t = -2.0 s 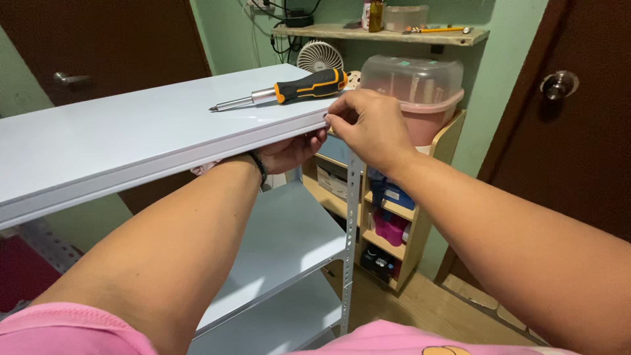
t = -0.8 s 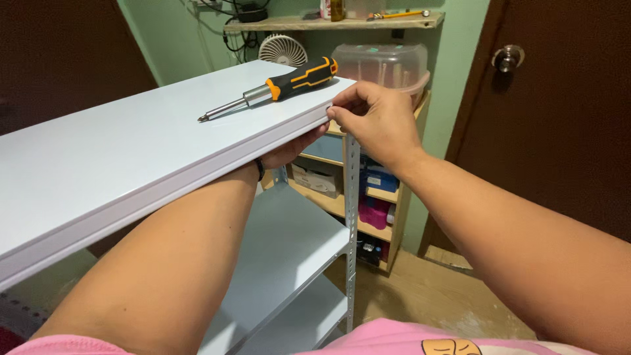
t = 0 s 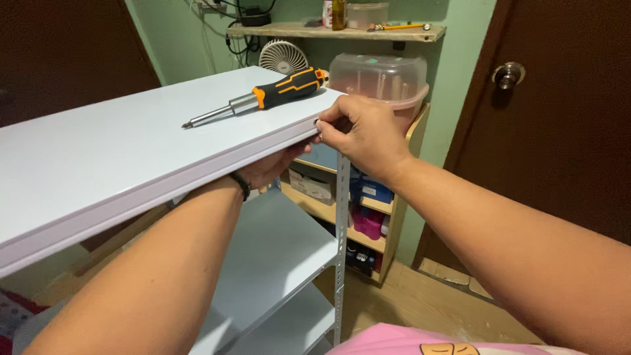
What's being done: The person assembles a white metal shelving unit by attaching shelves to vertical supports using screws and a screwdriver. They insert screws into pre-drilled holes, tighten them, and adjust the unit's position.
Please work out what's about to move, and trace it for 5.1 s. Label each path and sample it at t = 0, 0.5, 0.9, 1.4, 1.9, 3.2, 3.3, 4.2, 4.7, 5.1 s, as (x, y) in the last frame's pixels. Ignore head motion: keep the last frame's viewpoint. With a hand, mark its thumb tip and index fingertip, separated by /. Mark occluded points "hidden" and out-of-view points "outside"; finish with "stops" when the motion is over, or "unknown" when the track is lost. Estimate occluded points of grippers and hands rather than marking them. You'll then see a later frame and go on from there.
left hand: (301, 116)/(311, 120) (298, 105)/(303, 107) (297, 119)/(306, 120) (274, 99)/(293, 109) (281, 101)/(305, 113) (293, 125)/(296, 117) (289, 121)/(296, 117) (276, 123)/(286, 121) (282, 120)/(291, 116) (294, 122)/(299, 136)
right hand: (322, 126)/(329, 122) (320, 125)/(331, 121) (318, 129)/(319, 115) (313, 134)/(322, 123) (312, 134)/(324, 127) (302, 120)/(317, 115) (302, 120)/(314, 113) (297, 127)/(295, 110) (300, 126)/(301, 111) (299, 130)/(301, 117)

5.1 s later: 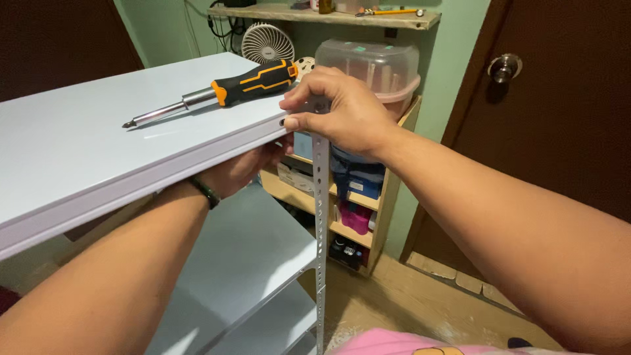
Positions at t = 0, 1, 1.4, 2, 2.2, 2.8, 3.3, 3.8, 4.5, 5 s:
small silver screw: hidden hidden hidden hidden hidden hidden hidden hidden (289, 108) (269, 111)
small silver nut: hidden hidden hidden hidden hidden hidden hidden hidden (276, 148) (264, 151)
left hand: (286, 116)/(292, 131) (250, 99)/(270, 104) (289, 119)/(296, 131) (289, 111)/(298, 121) (297, 118)/(300, 139) (288, 104)/(289, 118) (272, 109)/(284, 104) (294, 112)/(303, 110) (266, 152)/(278, 151) (245, 118)/(256, 113)
right hand: (291, 125)/(294, 111) (292, 124)/(296, 108) (295, 122)/(296, 106) (298, 120)/(298, 104) (300, 119)/(300, 103) (302, 120)/(304, 104) (302, 122)/(305, 105) (304, 119)/(304, 104) (293, 118)/(296, 100) (272, 121)/(278, 106)

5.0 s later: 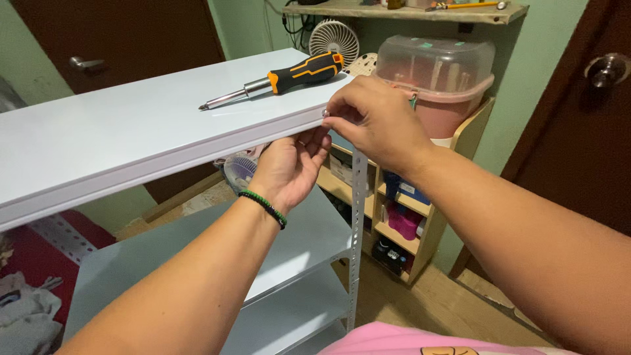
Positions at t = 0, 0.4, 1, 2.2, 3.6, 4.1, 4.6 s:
small silver screw: (325, 113) (328, 115) (291, 155) (205, 162) (191, 204) (191, 205) (198, 208)
small silver nut: (316, 151) (305, 153) (282, 158) (186, 184) (186, 206) (188, 206) (192, 209)
left hand: (302, 118)/(313, 114) (302, 135)/(314, 136) (270, 163)/(280, 151) (169, 195)/(189, 177) (171, 203)/(188, 207) (171, 204)/(189, 207) (174, 213)/(188, 204)
right hand: (327, 123)/(335, 109) (328, 124)/(329, 112) (305, 158)/(296, 148) (221, 160)/(208, 157) (200, 210)/(199, 196) (198, 208)/(195, 196) (205, 212)/(203, 206)

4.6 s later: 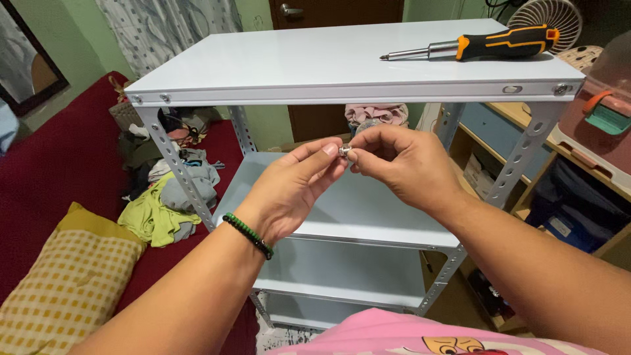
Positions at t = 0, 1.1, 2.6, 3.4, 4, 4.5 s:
small silver nut: (341, 151) (346, 156) (342, 164) stops
left hand: (329, 149)/(338, 146) (334, 151)/(341, 155) (333, 151)/(342, 182) (326, 152)/(340, 162) (331, 160)/(345, 166) (334, 164)/(343, 159)

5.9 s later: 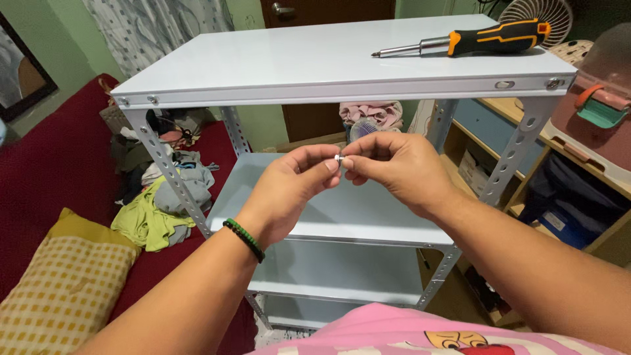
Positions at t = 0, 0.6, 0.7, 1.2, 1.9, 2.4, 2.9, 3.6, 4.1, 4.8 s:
small silver screw: (341, 158) (344, 161) (343, 160) (344, 158) (321, 192) outside hidden hidden hidden hidden
small silver nut: (337, 158) (339, 162) (338, 160) (339, 158) (310, 188) hidden hidden hidden hidden hidden
left hand: (331, 164)/(336, 156) (335, 163)/(340, 162) (331, 164)/(339, 159) (333, 163)/(340, 156) (311, 199)/(313, 189) outside unknown
right hand: (348, 163)/(344, 156) (348, 165)/(344, 158) (349, 164)/(345, 156) (350, 165)/(348, 158) (330, 197)/(326, 192) outside unknown

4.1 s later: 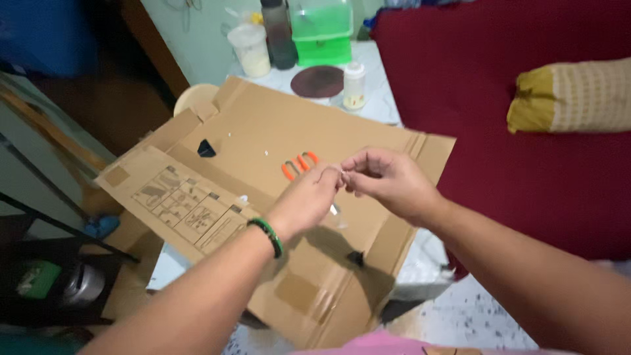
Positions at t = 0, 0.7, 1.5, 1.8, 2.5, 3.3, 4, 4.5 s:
small silver screw: (364, 183) (341, 198) (339, 187) (327, 151) (319, 152) (323, 158) stops
small silver nut: (265, 153) (265, 153) (292, 142) (304, 137) (322, 154) (325, 158) stops
left hand: (335, 166)/(342, 183) (309, 199)/(307, 201) (277, 154)/(281, 150) (293, 136)/(300, 133) (311, 151)/(315, 148) (313, 154)/(322, 160) (315, 159)/(324, 165) (319, 155)/(314, 172)
right hand: (345, 175)/(341, 171) (345, 199)/(348, 196) (342, 189)/(342, 188) (330, 154)/(329, 149) (321, 155)/(325, 151) (325, 163)/(327, 159) (332, 166)/(335, 164) (329, 167)/(334, 163)

